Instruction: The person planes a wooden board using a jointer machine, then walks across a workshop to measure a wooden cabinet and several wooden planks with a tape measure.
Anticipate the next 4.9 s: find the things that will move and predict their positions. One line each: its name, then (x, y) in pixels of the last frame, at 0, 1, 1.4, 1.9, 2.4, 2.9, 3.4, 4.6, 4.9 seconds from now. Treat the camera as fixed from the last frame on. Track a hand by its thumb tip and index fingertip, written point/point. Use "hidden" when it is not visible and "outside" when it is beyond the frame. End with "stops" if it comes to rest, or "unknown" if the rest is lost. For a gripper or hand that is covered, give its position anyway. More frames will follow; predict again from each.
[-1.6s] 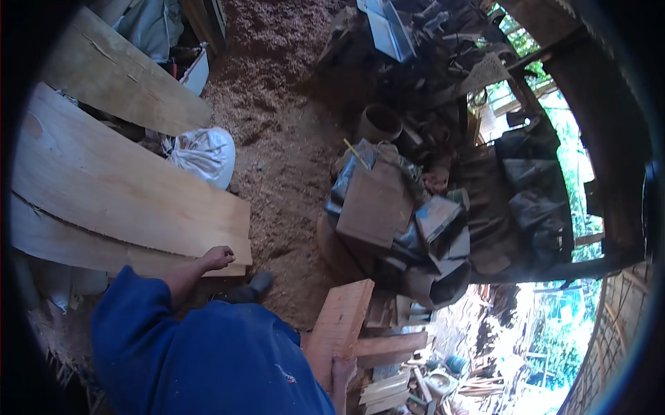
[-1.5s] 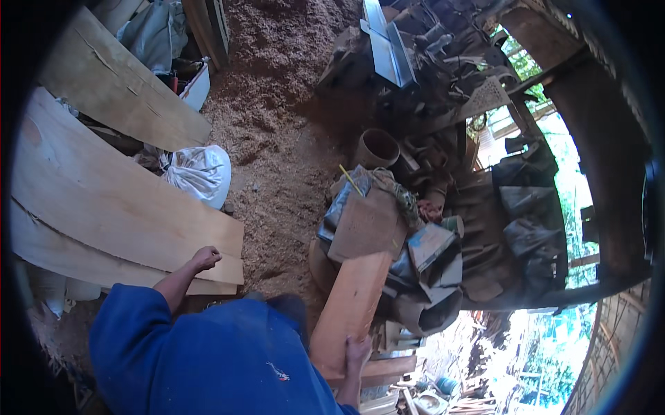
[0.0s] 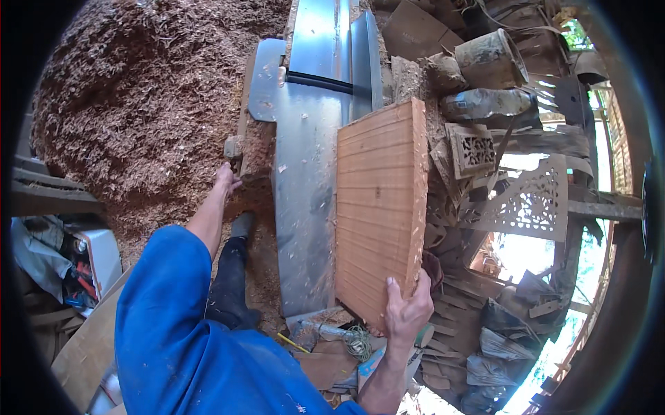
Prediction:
wide reddish wooden board: (380, 207) (380, 223) (374, 207) (378, 162) (376, 104) (370, 45) (365, 17) (374, 203) (378, 168)
left hand: (226, 163)/(230, 167) (387, 294)/(358, 245) (398, 273)/(352, 223) (409, 217)/(358, 170) (413, 135)/(373, 118) (399, 53)/(400, 49) (396, 16)/(383, 28) (400, 283)/(366, 225) (405, 239)/(365, 185)
right hand: (392, 284)/(415, 269) (349, 310)/(380, 289) (345, 278)/(385, 262) (349, 235)/(393, 207) (353, 171)/(385, 142) (353, 93)/(366, 77) (353, 55)/(366, 44) (351, 283)/(389, 262) (352, 250)/(394, 225)

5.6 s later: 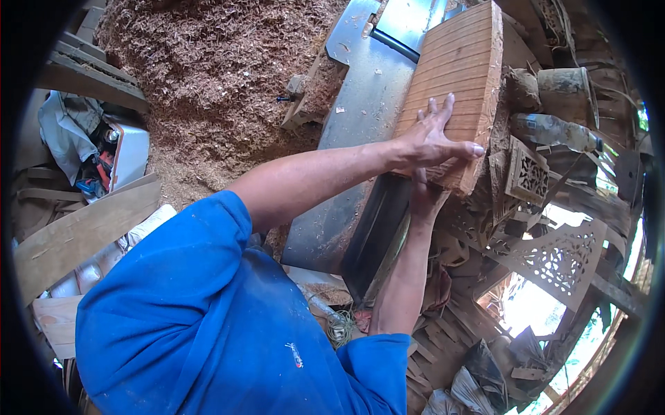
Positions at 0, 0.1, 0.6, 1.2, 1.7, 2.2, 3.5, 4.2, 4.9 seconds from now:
wide reddish wooden board: (453, 95) (457, 86) (460, 60) (464, 32) (466, 23) (467, 1) (435, 146) (454, 118) (457, 87)
left hand: (478, 156)/(439, 98) (481, 145)/(440, 91) (496, 90)/(453, 53) (506, 48)/(487, 29) (499, 24)/(484, 15) (496, 14)/(471, 5) (444, 238)/(421, 162) (474, 210)/(446, 129) (492, 157)/(453, 94)
right hand: (413, 159)/(461, 146) (416, 149)/(464, 136) (435, 102)/(467, 90) (450, 56)/(461, 49) (454, 42)/(464, 38) (458, 33)/(477, 28) (386, 224)/(430, 217) (423, 197)/(449, 189) (427, 156)/(474, 147)

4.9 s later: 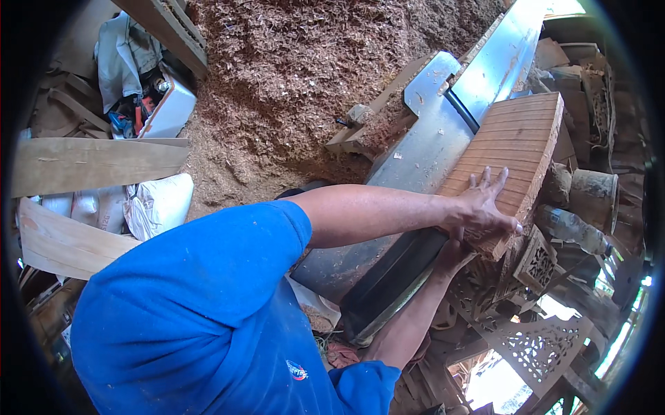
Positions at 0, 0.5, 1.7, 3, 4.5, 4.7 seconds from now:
wide reddish wooden board: (505, 166) (516, 144) (527, 108) (528, 89) outside (186, 405)
left hand: (517, 237)/(498, 170) (534, 201)/(509, 145) (556, 139)/(523, 104) (555, 88)/(534, 84) (301, 180)/(292, 178) (292, 207)/(286, 198)
right hand: (459, 219)/(501, 223) (477, 190)/(508, 186) (506, 140)/(519, 138) (518, 119)/(526, 117) outside (140, 379)/(151, 389)

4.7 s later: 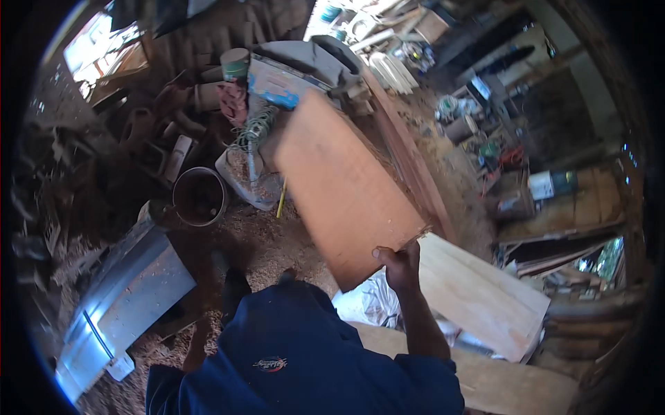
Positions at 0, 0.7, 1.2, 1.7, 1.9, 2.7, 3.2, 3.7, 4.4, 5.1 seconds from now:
wide reddish wooden board: (343, 192) hidden hidden (445, 221) (457, 216) (460, 210) (467, 210) (478, 210) (478, 236) (445, 227)
left hand: (215, 299)/(220, 304) (257, 200)/(254, 202) (384, 180)/(379, 178) (376, 160)/(379, 161) (368, 152)/(364, 154) (417, 131)/(416, 131) (488, 168)/(487, 168) (477, 175)/(476, 174) (503, 217)/(502, 217) (501, 208)/(499, 208)
right hand: (375, 255)/(384, 222) (354, 317)/(359, 317) (396, 278)/(399, 279) (451, 237)/(451, 240) (465, 227)/(466, 228) (465, 216)/(469, 223) (467, 213)/(467, 220) (477, 209)/(476, 214) (479, 221)/(477, 224) (442, 211)/(435, 211)

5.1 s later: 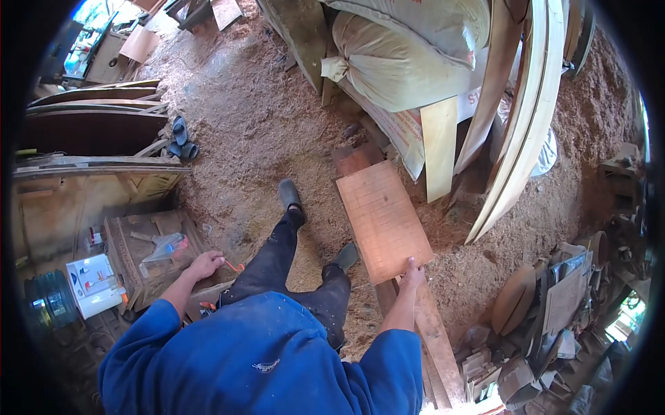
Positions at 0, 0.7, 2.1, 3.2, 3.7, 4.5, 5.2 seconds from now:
left hand: (222, 261)/(220, 257) (245, 249)/(247, 253) (154, 102)/(157, 109) outside/(164, 1) outside outside outside
right hand: (409, 258)/(417, 257) (381, 232)/(389, 227) (191, 27)/(195, 27) (200, 11)/(206, 12) outside outside outside

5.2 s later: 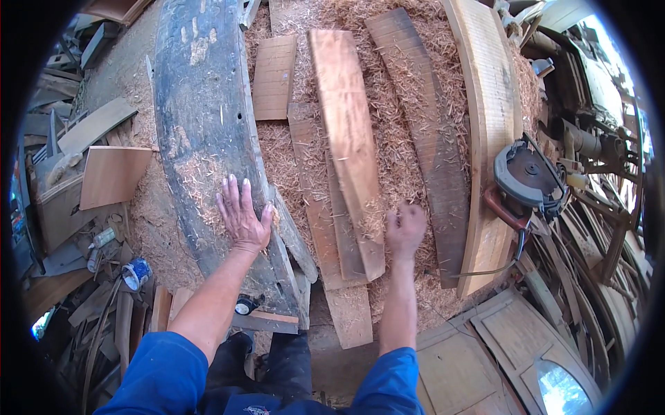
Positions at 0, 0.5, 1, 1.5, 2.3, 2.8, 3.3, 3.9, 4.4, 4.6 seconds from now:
long dark wooden plank: (429, 140) (416, 131) (379, 137) (378, 151) stops
grey circular saw with red handle: (527, 179) (527, 179) (527, 179) (527, 179) (526, 184) (506, 214) (410, 354) (421, 312) (451, 335) (451, 335)
right hand: (392, 215)/(406, 200) (431, 171)/(454, 168) (417, 195)/(432, 188) (494, 194)/(495, 192) (490, 213)/(496, 206) (463, 240)/(468, 228) (373, 358)/(373, 354) (389, 311)/(391, 305) (421, 299)/(443, 293) (460, 282)/(480, 272)

